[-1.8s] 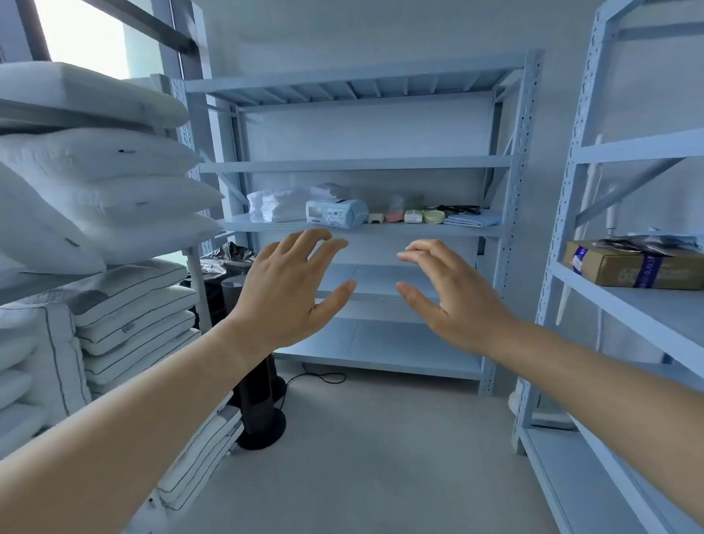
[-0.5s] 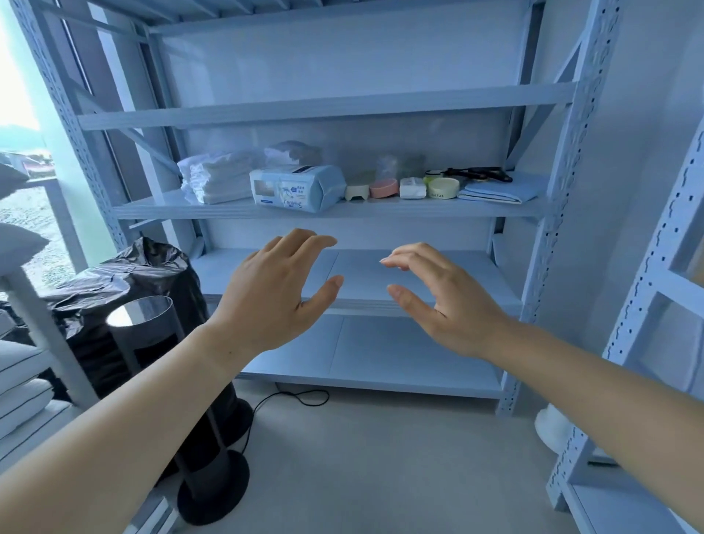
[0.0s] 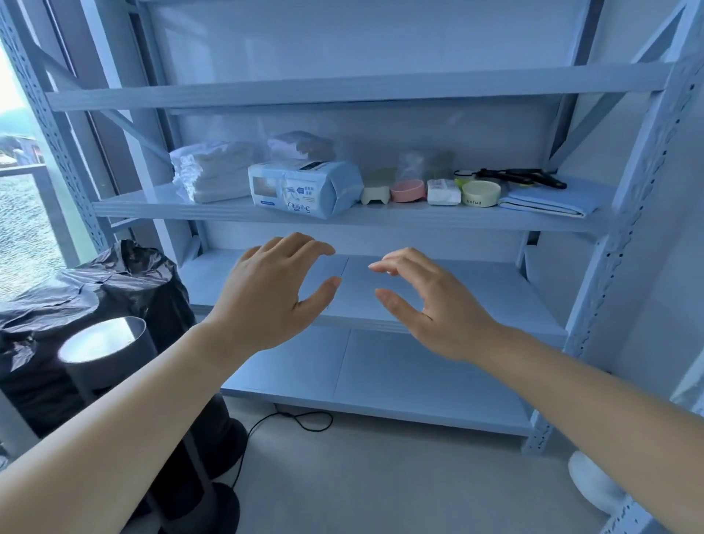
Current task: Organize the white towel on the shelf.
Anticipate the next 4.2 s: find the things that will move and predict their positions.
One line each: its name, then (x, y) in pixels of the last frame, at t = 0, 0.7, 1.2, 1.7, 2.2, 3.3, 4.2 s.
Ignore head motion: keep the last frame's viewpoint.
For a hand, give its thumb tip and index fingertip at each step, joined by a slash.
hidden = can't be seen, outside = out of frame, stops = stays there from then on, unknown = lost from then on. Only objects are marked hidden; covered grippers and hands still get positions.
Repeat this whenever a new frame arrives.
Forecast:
left hand: (339, 275)/(332, 252) (263, 210)/(261, 209) (263, 187)/(260, 185) (240, 184)/(235, 181) (201, 174)/(198, 167) (173, 175)/(169, 169) (147, 169)/(146, 165)
right hand: (377, 287)/(370, 269) (281, 218)/(279, 214) (270, 192)/(268, 188) (244, 186)/(241, 184) (205, 175)/(203, 172) (175, 173)/(173, 171) (148, 170)/(149, 166)

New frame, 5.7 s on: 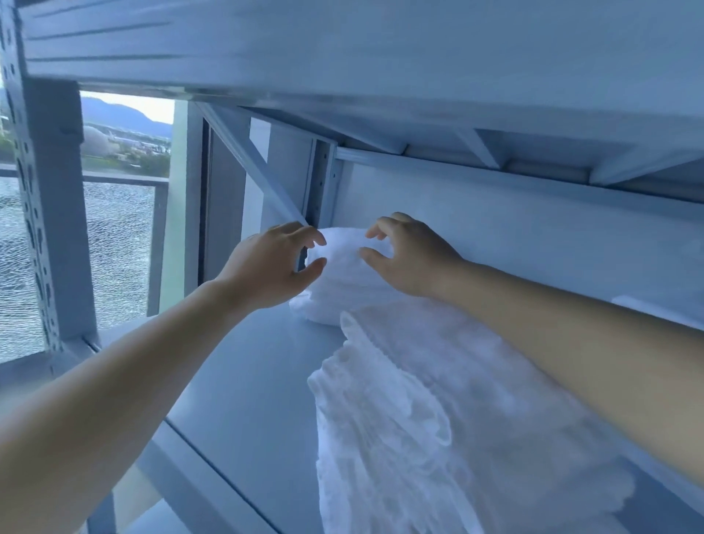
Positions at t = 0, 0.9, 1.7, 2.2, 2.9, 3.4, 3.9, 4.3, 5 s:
left hand: (322, 257)/(323, 242) (317, 288)/(333, 255) (321, 293)/(345, 278) (299, 293)/(314, 258) (312, 288)/(329, 251) (313, 288)/(323, 266) (329, 300)/(337, 249) (324, 307)/(348, 245) (334, 302)/(346, 251)
right hand: (358, 246)/(367, 234) (356, 268)/(368, 247) (367, 272)/(380, 245) (352, 268)/(359, 239) (347, 310)/(344, 260) (354, 315)/(346, 265) (335, 298)/(359, 255) (340, 295)/(355, 252) (343, 301)/(359, 253)

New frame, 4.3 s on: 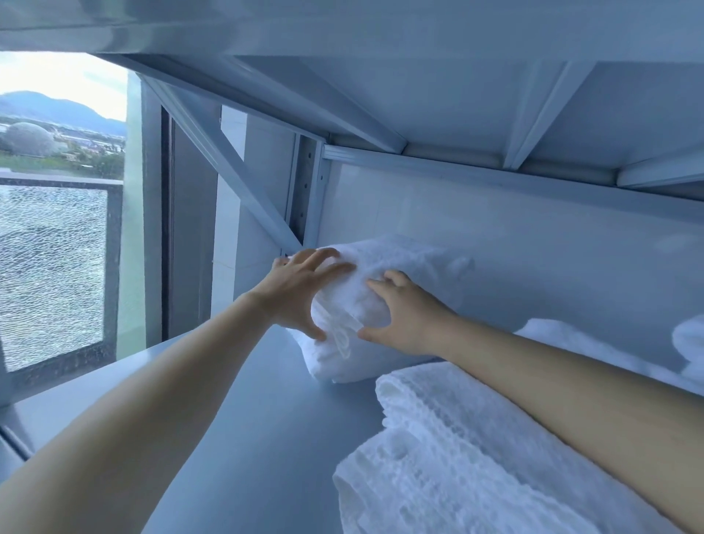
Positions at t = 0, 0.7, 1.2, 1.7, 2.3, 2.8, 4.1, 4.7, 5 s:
stack of folded white towels: (372, 303) (372, 302) (370, 303) (380, 300) (391, 293) (395, 292) (458, 338) stops
stack of folded white towels: (489, 462) (489, 462) (489, 462) (489, 462) (489, 462) (489, 462) (489, 462) (506, 475) (513, 480)
left hand: (326, 341)/(353, 263) (340, 335)/(350, 271) (319, 339)/(346, 274) (348, 347)/(368, 282) (376, 344)/(397, 283) (364, 336)/(384, 277) (484, 481)/(549, 445) outside/(539, 457) outside/(536, 467)
right hand: (351, 331)/(364, 273) (356, 337)/(367, 273) (352, 342)/(366, 277) (402, 333)/(393, 281) (398, 333)/(410, 288) (400, 317)/(415, 266) (631, 523)/(602, 437) outside/(651, 514) outside/(621, 491)

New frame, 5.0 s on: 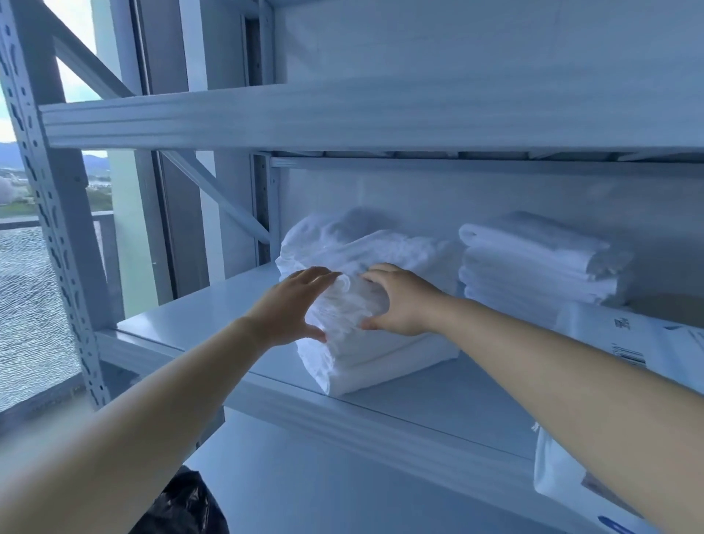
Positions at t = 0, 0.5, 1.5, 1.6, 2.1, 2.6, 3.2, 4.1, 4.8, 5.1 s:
stack of folded white towels: (376, 314) (382, 304) (390, 304) (391, 303) (391, 303) (388, 280) stops
left hand: (329, 336)/(338, 269) (393, 331)/(384, 274) (388, 324)/(391, 268) (387, 322)/(391, 267) (383, 313)/(395, 263) (396, 292)/(402, 253) (493, 272)/(504, 241) (589, 263)/(596, 238) (551, 270)/(571, 246) (539, 266)/(555, 244)
right hand: (353, 325)/(360, 267) (405, 322)/(402, 276) (428, 324)/(420, 279) (426, 324)/(418, 277) (426, 324)/(418, 274) (430, 296)/(434, 245) (530, 271)/(531, 237) (610, 275)/(601, 241) (599, 286)/(584, 246) (579, 282)/(571, 245)

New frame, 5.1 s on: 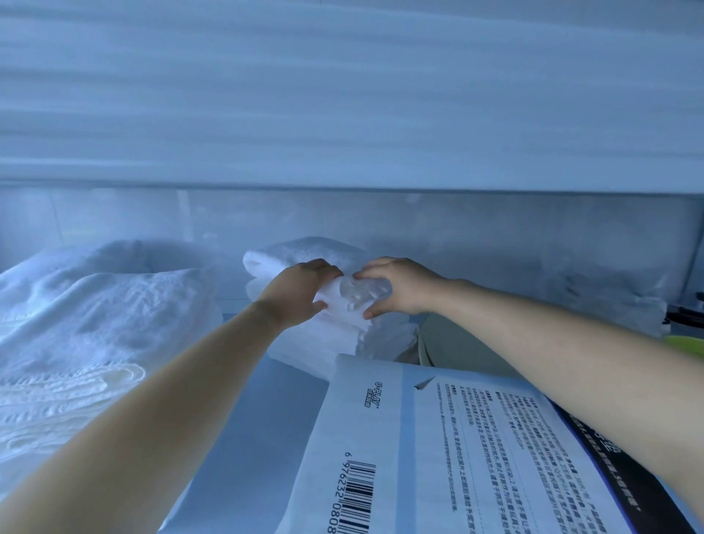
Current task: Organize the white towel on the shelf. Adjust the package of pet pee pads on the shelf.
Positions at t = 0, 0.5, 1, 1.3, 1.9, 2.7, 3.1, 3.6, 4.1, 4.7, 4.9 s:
stack of folded white towels: (330, 308) (329, 306) (327, 306) (328, 308) (322, 307) (316, 305) stops
left hand: (325, 301)/(338, 274) (321, 301)/(335, 272) (331, 325)/(332, 272) (303, 313)/(307, 265) (297, 316)/(310, 263) (307, 309)/(305, 260) (336, 284)/(333, 256) (381, 274)/(378, 261) (546, 347)/(520, 313) outside/(673, 480) outside
right hand: (361, 316)/(354, 273) (357, 319)/(344, 264) (344, 320)/(337, 265) (346, 321)/(329, 265) (337, 311)/(328, 262) (338, 311)/(325, 268) (356, 306)/(352, 269) (406, 304)/(407, 276) (553, 383)/(532, 342) outside outside

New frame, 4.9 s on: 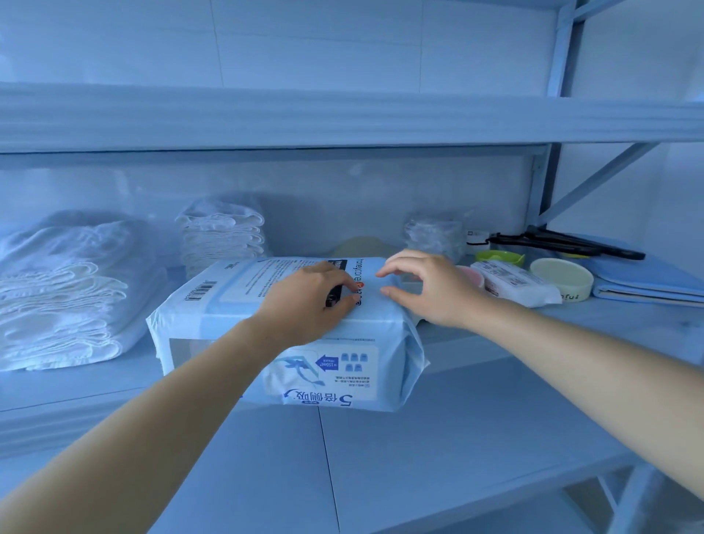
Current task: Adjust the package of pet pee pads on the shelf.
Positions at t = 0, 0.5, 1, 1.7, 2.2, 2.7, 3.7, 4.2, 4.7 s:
light blue package of pet pee pads: (288, 333) (282, 330) (279, 328) (257, 290) (201, 268) (175, 266) (167, 268) (169, 269) (174, 271)
left hand: (357, 292)/(357, 287) (418, 330)/(416, 309) (408, 318)/(416, 317) (299, 207)/(310, 202) (159, 175)/(181, 166) (94, 181)/(118, 159) (92, 254)/(58, 207) (81, 243)/(81, 199) (126, 280)/(101, 204)
right hand: (382, 289)/(377, 277) (426, 306)/(422, 295) (440, 311)/(429, 297) (355, 305)/(352, 243) (253, 270)/(252, 209) (183, 249)/(195, 193) (133, 242)/(142, 194) (146, 242)/(151, 192) (192, 253)/(186, 202)

